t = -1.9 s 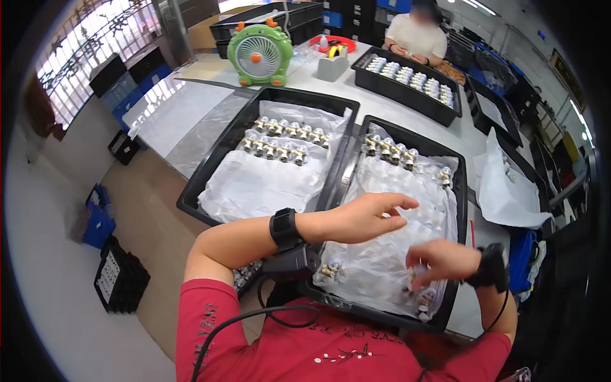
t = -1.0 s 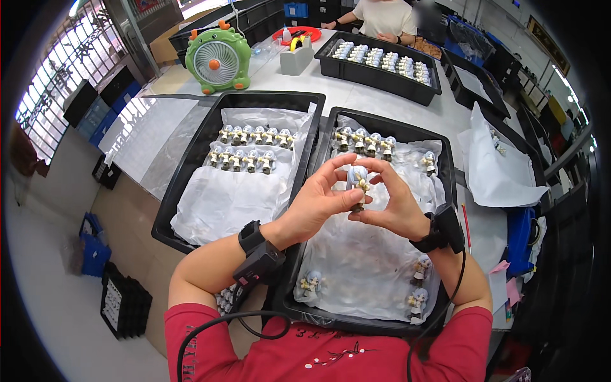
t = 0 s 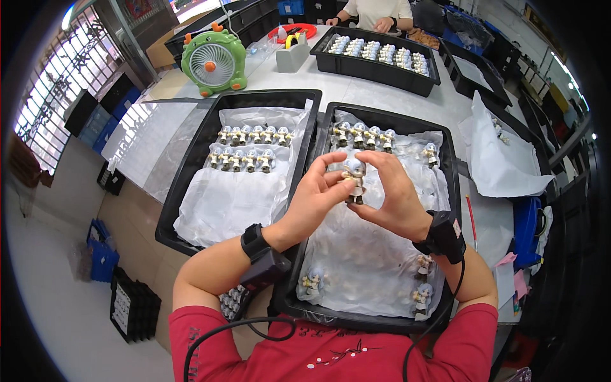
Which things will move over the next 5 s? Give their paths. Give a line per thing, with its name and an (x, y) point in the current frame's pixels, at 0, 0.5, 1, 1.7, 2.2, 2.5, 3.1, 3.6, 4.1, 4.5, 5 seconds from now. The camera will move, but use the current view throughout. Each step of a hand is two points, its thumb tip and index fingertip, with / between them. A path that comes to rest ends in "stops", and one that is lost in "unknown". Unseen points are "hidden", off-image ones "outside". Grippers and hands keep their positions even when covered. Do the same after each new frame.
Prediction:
blue-haired figurine: (354, 180) (361, 181) (314, 130) (292, 147) (284, 154) (282, 156) (278, 161) stops
blue-haired figurine: (423, 265) (423, 265) (423, 265) (423, 265) (423, 265) (424, 264) (426, 261) (373, 211) (339, 174) stops
left hand: (353, 184)/(349, 157) (346, 172)/(371, 169) (312, 130)/(318, 119) (283, 158)/(277, 150) (285, 157)/(281, 153) (304, 155)/(310, 148) (348, 163)/(358, 151) (367, 198)/(382, 183) (355, 192)/(349, 155) (355, 191)/(347, 152) (352, 192)/(342, 151)
right hand: (357, 201)/(360, 157) (360, 202)/(372, 149) (363, 201)/(375, 151) (372, 178)/(384, 134) (382, 203)/(379, 182) (415, 283)/(407, 264) (432, 276)/(427, 255) (385, 219)/(382, 190) (346, 209)/(348, 150) stops

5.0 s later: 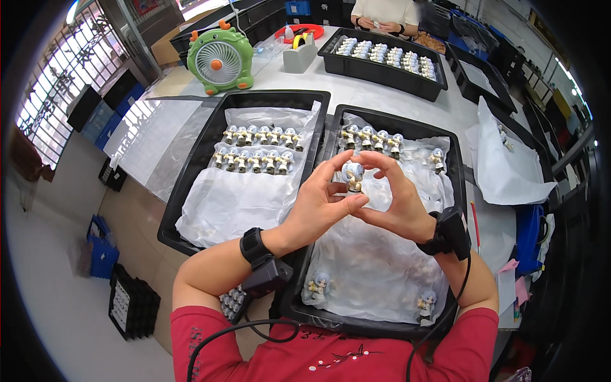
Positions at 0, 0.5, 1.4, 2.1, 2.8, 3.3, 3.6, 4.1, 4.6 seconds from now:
blue-haired figurine: (353, 180) (360, 188) (335, 168) (351, 194) (310, 156) (296, 144) stops
left hand: (362, 197)/(353, 154) (361, 187)/(363, 168) (326, 165)/(339, 142) (341, 191)/(356, 159) (308, 166)/(305, 157) (302, 154)/(299, 144) (295, 147)/(292, 139) (294, 148)/(291, 143) (300, 155)/(296, 150)
right hand: (357, 211)/(363, 155) (359, 213)/(368, 158) (361, 206)/(373, 147) (355, 219)/(362, 168) (374, 185)/(373, 167) (361, 174)/(358, 169) (312, 152)/(309, 149) (316, 135)/(313, 131) (323, 144)/(320, 138)

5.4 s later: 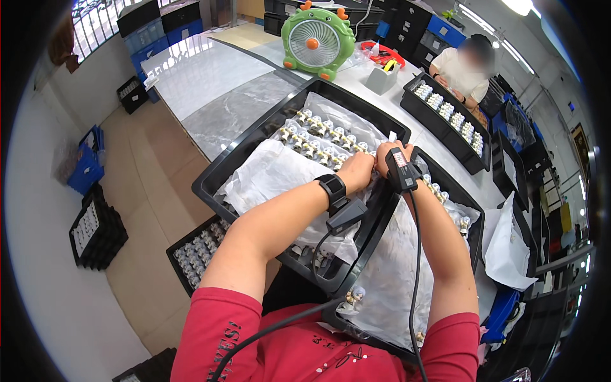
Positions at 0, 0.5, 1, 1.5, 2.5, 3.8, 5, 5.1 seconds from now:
blue-haired figurine: (432, 192) (432, 192) (432, 192) (432, 192) (432, 192) (432, 192) (420, 204) (420, 203)
blue-haired figurine: (441, 199) (441, 199) (441, 199) (441, 199) (441, 199) (436, 194) (432, 217) (431, 216)
white tissue paper sheet: (278, 179) (278, 179) (298, 198) (298, 194) (291, 202) (294, 185) stops
left hand: (367, 179)/(371, 169) (348, 184)/(352, 167) (259, 185)/(255, 162) (247, 170)/(250, 167) (235, 210)/(271, 175) (412, 219)/(432, 205) (428, 211)/(430, 193) (426, 212)/(429, 194)
right hand: (382, 162)/(380, 159) (379, 169)/(371, 162) (327, 244)/(321, 239) (327, 237)/(318, 234) (322, 266)/(312, 222) (428, 201)/(437, 181) (419, 226)/(433, 193) (417, 228)/(432, 194)

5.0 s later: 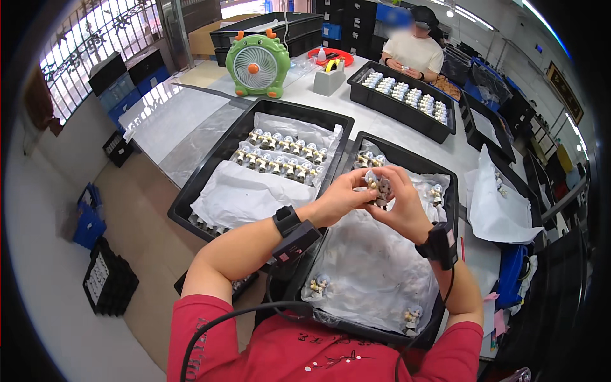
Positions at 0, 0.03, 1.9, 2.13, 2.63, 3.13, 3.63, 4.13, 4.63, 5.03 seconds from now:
blue-haired figurine: (370, 183) (370, 183) (370, 211) (374, 211) (375, 217) (373, 228) (376, 234) (374, 235) (371, 233) (366, 231)
blue-haired figurine: (383, 192) (381, 192) hidden (390, 205) stops
red-handled brush: (463, 249) (463, 249) (463, 249) (463, 249) (463, 249) (466, 259) (462, 215) (433, 218) (479, 260) (466, 259)
black craft knife: hidden hidden hidden hidden (454, 283) (454, 283) (454, 283) (454, 283) (454, 283) (451, 261)
left hand: (377, 187)/(380, 171) (376, 189)/(379, 173) (373, 220)/(381, 205) (375, 222)/(382, 207) (372, 227)/(384, 207) (370, 237)/(385, 221) (375, 243)/(388, 230) (376, 244)/(388, 232) (370, 244)/(383, 231) (367, 242)/(379, 227)
right hand: (373, 205)/(377, 169) (372, 207)/(376, 170) (387, 202)/(384, 198) (421, 175)/(416, 180) (464, 258)/(465, 259) (464, 271)/(467, 265) (450, 224)/(452, 217) (420, 219)/(422, 215) (469, 262)/(473, 261) (448, 269)/(452, 263)

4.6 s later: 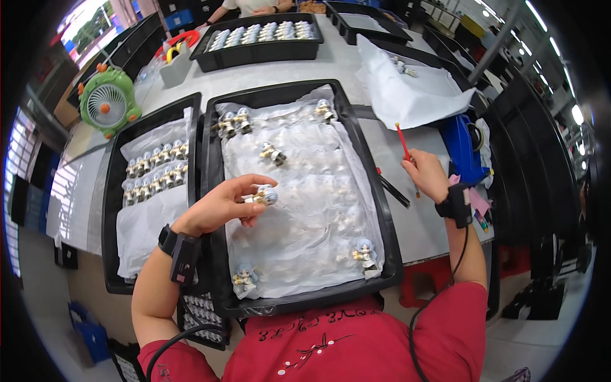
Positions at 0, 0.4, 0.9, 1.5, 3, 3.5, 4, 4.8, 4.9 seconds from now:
blue-haired figurine: (262, 197) (256, 198) (259, 185) (257, 183) (256, 185) (256, 186) (256, 186) (256, 183) (250, 178)
red-handled brush: (408, 158) (392, 164) stops
black craft knife: (393, 190) (380, 171) (285, 150) (267, 173) (276, 179) (276, 179) (276, 180) (276, 176) (274, 174)
left hand: (265, 210)/(275, 187) (262, 210)/(270, 185) (265, 194)/(275, 171) (267, 191)/(272, 166) (266, 193)/(269, 169) (267, 193)/(270, 171) (266, 193)/(270, 172) (264, 185)/(266, 177) (260, 181)/(261, 173)
right hand: (404, 161)/(408, 157) (386, 178)/(387, 169) (311, 157)/(296, 141) (293, 182)/(264, 161) (296, 185)/(266, 166) unknown

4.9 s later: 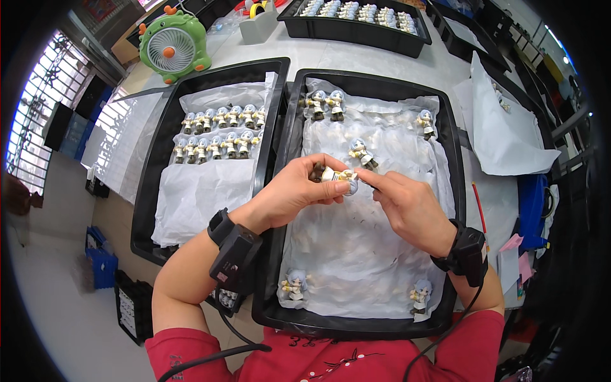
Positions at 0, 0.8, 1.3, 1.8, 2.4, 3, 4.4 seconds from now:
left hand: (349, 187)/(349, 174) (343, 175)/(343, 158) (348, 181)/(343, 159) stops
right hand: (383, 198)/(363, 172) (375, 200)/(359, 175) (373, 202)/(357, 178) (367, 203)/(358, 180) stops

